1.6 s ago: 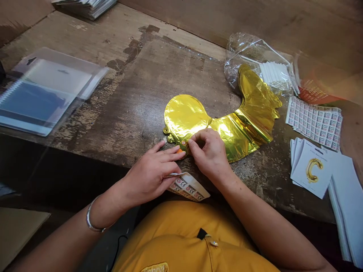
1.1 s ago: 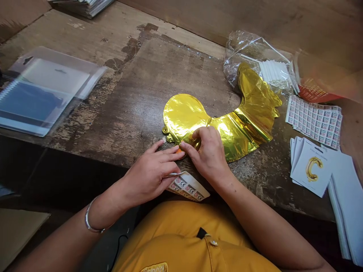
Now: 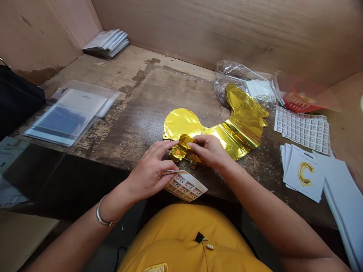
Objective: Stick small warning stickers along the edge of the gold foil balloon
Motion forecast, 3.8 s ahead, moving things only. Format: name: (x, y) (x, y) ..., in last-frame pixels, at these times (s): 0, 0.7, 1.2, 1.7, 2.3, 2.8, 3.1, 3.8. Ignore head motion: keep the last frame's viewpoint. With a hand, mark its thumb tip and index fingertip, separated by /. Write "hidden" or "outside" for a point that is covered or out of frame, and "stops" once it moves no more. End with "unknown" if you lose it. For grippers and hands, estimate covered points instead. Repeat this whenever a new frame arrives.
sheet of CE warning stickers: (185, 186) (184, 189) (188, 182) (185, 188) (183, 186) (176, 191) (190, 184) (188, 186)
gold foil letter balloon: (213, 136) (223, 120) (243, 115) stops
small warning sticker: hidden hidden hidden hidden hidden (182, 176) (195, 144) (183, 148)
left hand: (175, 172)/(178, 171) (179, 173)/(180, 174) (179, 172)/(180, 172) (180, 180)/(177, 178) (181, 181)/(183, 179) (181, 178)/(180, 178) (175, 179)/(180, 179) (172, 174)/(177, 173)
right hand: (188, 144)/(191, 150) (232, 118)/(234, 121) (232, 136)/(230, 127) (197, 173)/(196, 171) (187, 173)/(186, 175) (188, 184)/(181, 182) (197, 143)/(198, 144) (184, 145)/(186, 150)

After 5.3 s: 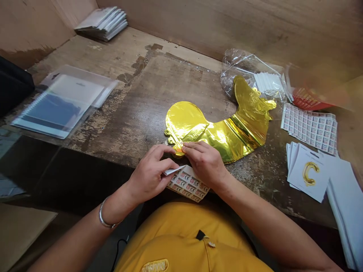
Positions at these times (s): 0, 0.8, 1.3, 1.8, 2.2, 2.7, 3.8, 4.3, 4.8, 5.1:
sheet of CE warning stickers: (188, 184) (193, 185) (194, 183) (195, 179) (195, 197) (191, 194) (186, 192) (188, 193) (183, 189) (179, 198)
gold foil letter balloon: (216, 138) (218, 133) (256, 105) (253, 112) stops
left hand: (174, 169)/(178, 168) (183, 166)/(185, 166) (181, 166)/(184, 167) (186, 171)/(184, 171) (188, 178)/(188, 179) (185, 179)/(188, 182) (186, 178)/(186, 183) (185, 178)/(185, 183) (187, 180)/(188, 180) (190, 181)/(187, 180)
right hand: (186, 154)/(180, 150) (195, 151)/(194, 139) (275, 103)/(271, 111) (208, 174)/(207, 163) (200, 175)/(196, 170) (187, 175)/(187, 176) (189, 176)/(188, 181) (188, 175)/(187, 171) (189, 178)/(184, 176) (190, 187)/(182, 185)

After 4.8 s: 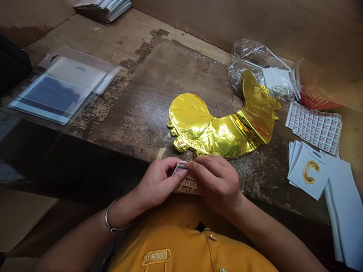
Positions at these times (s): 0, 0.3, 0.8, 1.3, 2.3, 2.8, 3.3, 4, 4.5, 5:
sheet of CE warning stickers: (186, 180) (182, 188) (182, 189) (195, 183) (194, 179) (193, 180) (195, 177) (197, 178) (198, 181) (199, 177)
gold foil letter balloon: (220, 134) (220, 134) (220, 134) (220, 134) (220, 134) (220, 134) (223, 126) (224, 126) (222, 128) (258, 99)
small warning sticker: hidden hidden (181, 173) (192, 136) (187, 138) (186, 140) hidden hidden hidden hidden
left hand: (190, 171)/(191, 172) (194, 172)/(190, 172) (192, 169)/(191, 171) (179, 160)/(183, 161) (179, 159)/(182, 159) (178, 160)/(182, 159) (176, 157)/(179, 157) (179, 160)/(182, 160) (187, 159)/(187, 160) (183, 158)/(185, 161)
right hand: (192, 169)/(188, 168) (193, 178)/(186, 176) (192, 178)/(186, 178) (193, 134)/(195, 140) (190, 136)/(191, 145) (201, 136)/(198, 128) (191, 137)/(193, 142) (191, 126)/(201, 139) (200, 143)/(196, 137) (283, 97)/(282, 101)

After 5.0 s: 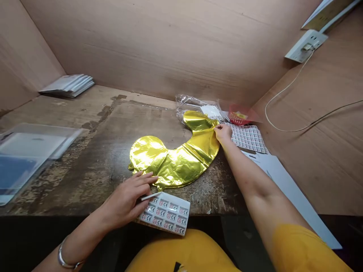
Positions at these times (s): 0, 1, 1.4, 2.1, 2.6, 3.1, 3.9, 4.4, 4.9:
sheet of CE warning stickers: (165, 213) (166, 212) (170, 212) (160, 218) (164, 216) (167, 220) (161, 225) (158, 228) (159, 223)
left hand: (147, 199)/(150, 200) (137, 206)/(134, 201) (137, 219)/(125, 199) (148, 220)/(146, 213) (144, 223)/(140, 216) (145, 223)/(142, 215) (137, 223)/(133, 225) (139, 214)/(134, 218) (154, 210)/(154, 207)
right hand: (214, 126)/(214, 128) (188, 197)/(189, 202) (190, 199)/(184, 195) (184, 207)/(190, 196) (189, 213)/(188, 196) (189, 215)/(187, 207) (191, 208)/(191, 211) (180, 207)/(187, 217) (170, 211)/(173, 216)

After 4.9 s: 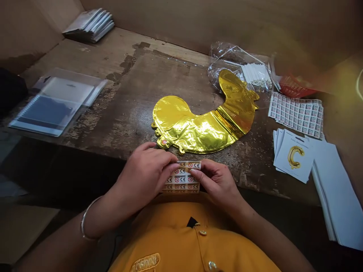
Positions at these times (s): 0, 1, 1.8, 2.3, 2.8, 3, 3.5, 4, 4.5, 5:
sheet of CE warning stickers: (180, 178) (170, 181) (157, 191) (158, 191) (158, 191) (157, 192) (120, 143) (133, 151) stops
small warning sticker: hidden hidden hidden hidden (180, 165) (180, 165) (198, 119) (170, 133) stops
left hand: (177, 166)/(177, 163) (176, 163)/(176, 167) (179, 168)/(176, 174) (179, 168)/(175, 173) (180, 168)/(176, 173) (179, 167)/(174, 173) (160, 156)/(163, 160) (161, 158)/(165, 160) stops
right hand: (192, 170)/(194, 176) (183, 168)/(183, 171) (184, 164)/(180, 160) (185, 164)/(181, 158) (186, 170)/(178, 167) (187, 171)/(176, 170) (195, 123)/(195, 125) (173, 131)/(175, 135) stops

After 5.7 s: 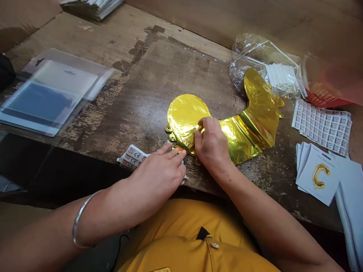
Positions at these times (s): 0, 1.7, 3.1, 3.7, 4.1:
sheet of CE warning stickers: (142, 161) (161, 168) (170, 216) (167, 221) (169, 205)
gold foil letter balloon: (225, 134) (267, 95) (268, 108) stops
small warning sticker: hidden hidden hidden (189, 185) (214, 169)
left hand: (178, 172)/(181, 170) (186, 168)/(183, 173) (189, 189)/(184, 194) (189, 187)/(182, 192) (177, 181)/(177, 182)
right hand: (198, 132)/(197, 126) (289, 94)/(289, 101) (204, 183)/(200, 174) (201, 195)/(191, 188) (216, 164)/(215, 164)

